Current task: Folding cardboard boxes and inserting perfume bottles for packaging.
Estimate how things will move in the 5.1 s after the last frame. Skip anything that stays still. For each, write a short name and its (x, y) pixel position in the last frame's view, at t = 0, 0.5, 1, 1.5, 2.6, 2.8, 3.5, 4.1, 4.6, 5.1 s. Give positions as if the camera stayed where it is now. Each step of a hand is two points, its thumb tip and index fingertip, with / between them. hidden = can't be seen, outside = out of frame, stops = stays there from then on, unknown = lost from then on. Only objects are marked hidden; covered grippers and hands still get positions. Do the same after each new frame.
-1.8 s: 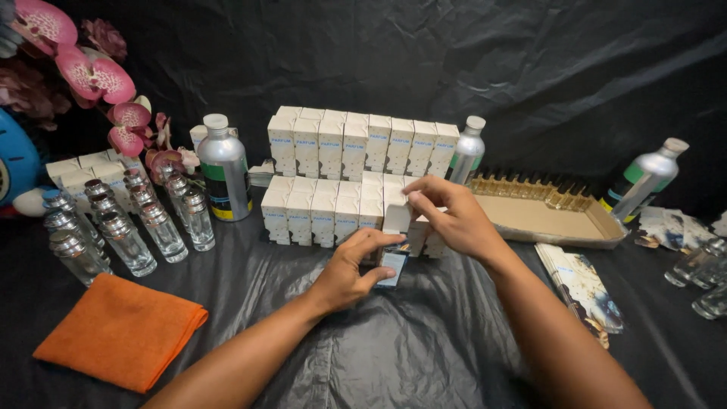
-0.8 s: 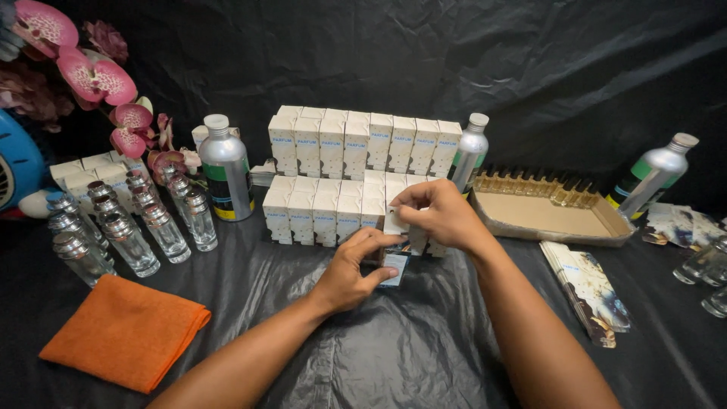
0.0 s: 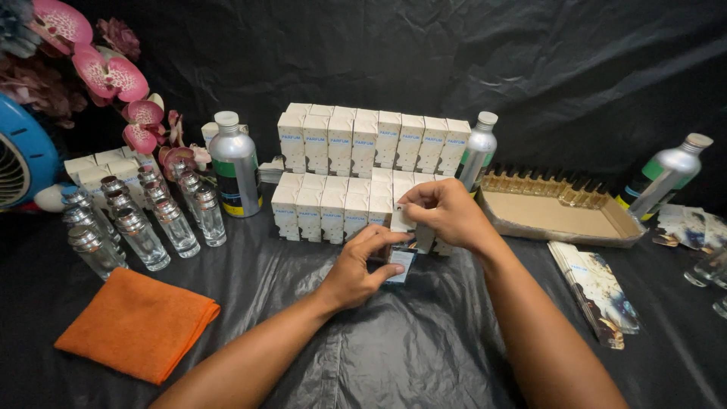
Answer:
left hand: (403, 268)/(411, 236) (403, 266)/(411, 236) (403, 268)/(410, 237) (403, 268)/(410, 236) (404, 267)/(410, 236) (403, 267)/(410, 237) (400, 265)/(399, 230) (400, 264)/(384, 233) (411, 281)/(391, 236) (405, 260)/(385, 218)
right hand: (407, 209)/(400, 207) (407, 209)/(397, 206) (398, 211)/(394, 209) (410, 212)/(400, 208) (410, 211)/(397, 208) (400, 211)/(394, 211) (403, 228)/(397, 215) (398, 249)/(403, 235) (413, 275)/(406, 235) (417, 243)/(414, 222)

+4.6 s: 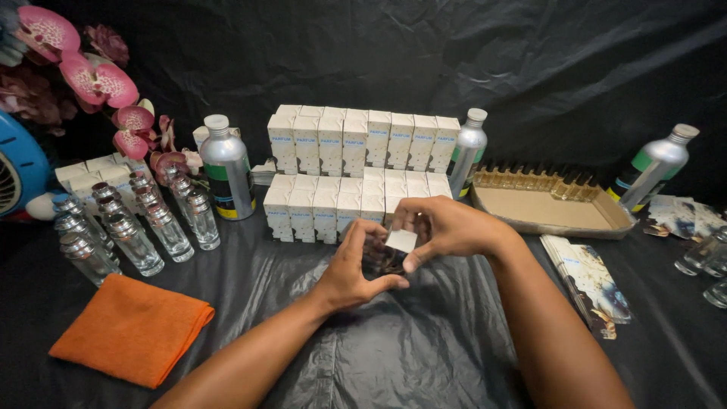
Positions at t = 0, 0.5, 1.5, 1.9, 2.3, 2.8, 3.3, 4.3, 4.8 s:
white patterned perfume box: (394, 254) (401, 244) (364, 143) (364, 143) (390, 150) stops
patterned perfume carton with open flaps: (592, 284) (592, 284) (592, 284) (592, 284) (592, 284) (592, 284) (592, 284) (574, 294) (585, 288)
left hand: (404, 280)/(384, 235) (397, 258)/(377, 218) (370, 152)/(370, 131) (367, 149)/(370, 133) (380, 127)/(376, 130) (458, 146)/(453, 154) (562, 222)/(561, 216) (552, 274)/(554, 272) (572, 262)/(566, 265)
right hand: (406, 273)/(399, 234) (409, 242)/(405, 221) (392, 152)/(384, 135) (393, 160)/(380, 135) (407, 129)/(400, 123) (467, 141)/(467, 140) (574, 198)/(574, 194) (573, 293)/(584, 291) (591, 282)/(599, 281)

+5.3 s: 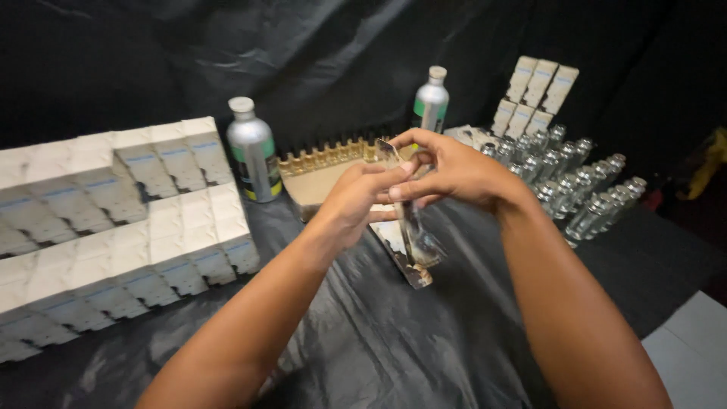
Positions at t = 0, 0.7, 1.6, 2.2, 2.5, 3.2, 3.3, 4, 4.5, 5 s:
patterned perfume carton with open flaps: (408, 206) (220, 208) (126, 247) (137, 252) (116, 251) (115, 249) (120, 254) (132, 260) (125, 244) (101, 250)
left hand: (418, 159)/(391, 174) (246, 186)/(233, 168) (158, 218)/(149, 203) (167, 227)/(157, 207) (132, 225)/(130, 207) (134, 222)/(130, 205) (151, 220)/(147, 204) (1, 203)/(12, 204) (138, 240)/(138, 207) (110, 215)/(117, 229)
right hand: (392, 197)/(386, 149) (240, 174)/(255, 132) (182, 222)/(189, 184) (192, 218)/(202, 182) (184, 258)/(185, 213) (181, 253)/(182, 208) (181, 220)/(191, 180) (193, 219)/(196, 169) (177, 208)/(191, 191) (171, 263)/(180, 251)

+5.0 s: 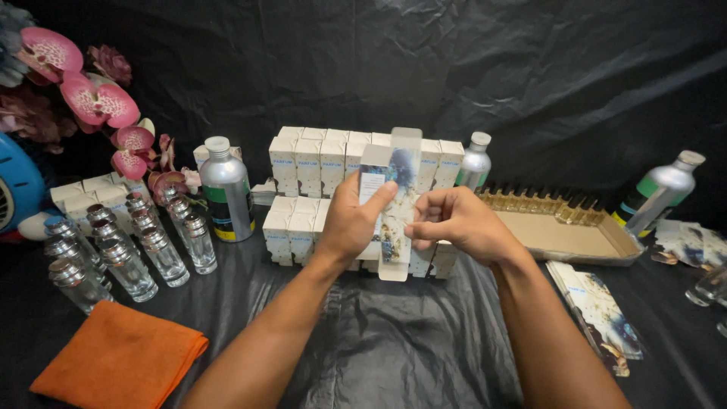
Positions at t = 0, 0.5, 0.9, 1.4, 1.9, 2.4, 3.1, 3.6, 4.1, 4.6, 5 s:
patterned perfume carton with open flaps: (390, 204) (399, 213) (394, 210) (391, 208) (402, 217) (391, 208) (406, 218) (421, 243) stops
left hand: (393, 183)/(393, 194) (406, 193)/(402, 205) (399, 191)/(396, 202) (396, 188)/(395, 201) (414, 199)/(407, 209) (400, 197)/(393, 203) (412, 216)/(404, 195) (430, 251)/(421, 218) (430, 255)/(422, 221) stops
right hand: (402, 233)/(408, 227) (415, 199)/(420, 200) (408, 229)/(411, 227) (408, 220)/(411, 217) (423, 193)/(426, 195) (413, 214)/(411, 211) (422, 204)/(418, 198) (451, 167)/(442, 178) (436, 180)/(434, 179) (431, 188)/(429, 183) (431, 187)/(430, 179)

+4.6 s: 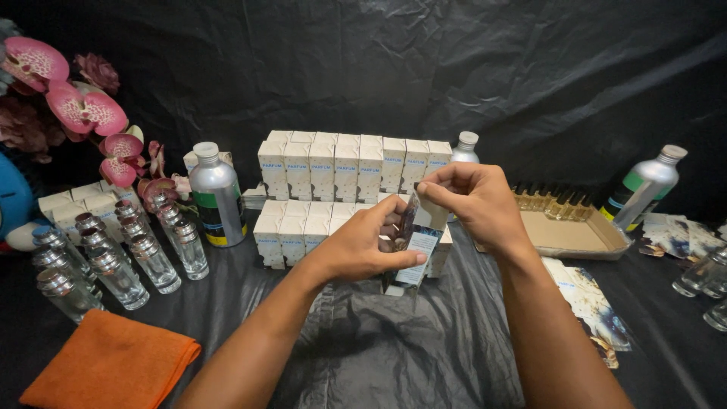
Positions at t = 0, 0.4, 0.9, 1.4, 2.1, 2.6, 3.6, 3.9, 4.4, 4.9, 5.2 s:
right hand: (420, 188)/(418, 183) (420, 187)/(419, 179) (418, 188)/(416, 183) (422, 187)/(420, 182) (421, 191)/(418, 184) (424, 188)/(418, 181) (422, 192)/(418, 185) (429, 193)/(419, 183) (423, 187)/(418, 182) (431, 193)/(419, 183) (419, 206)/(417, 180)

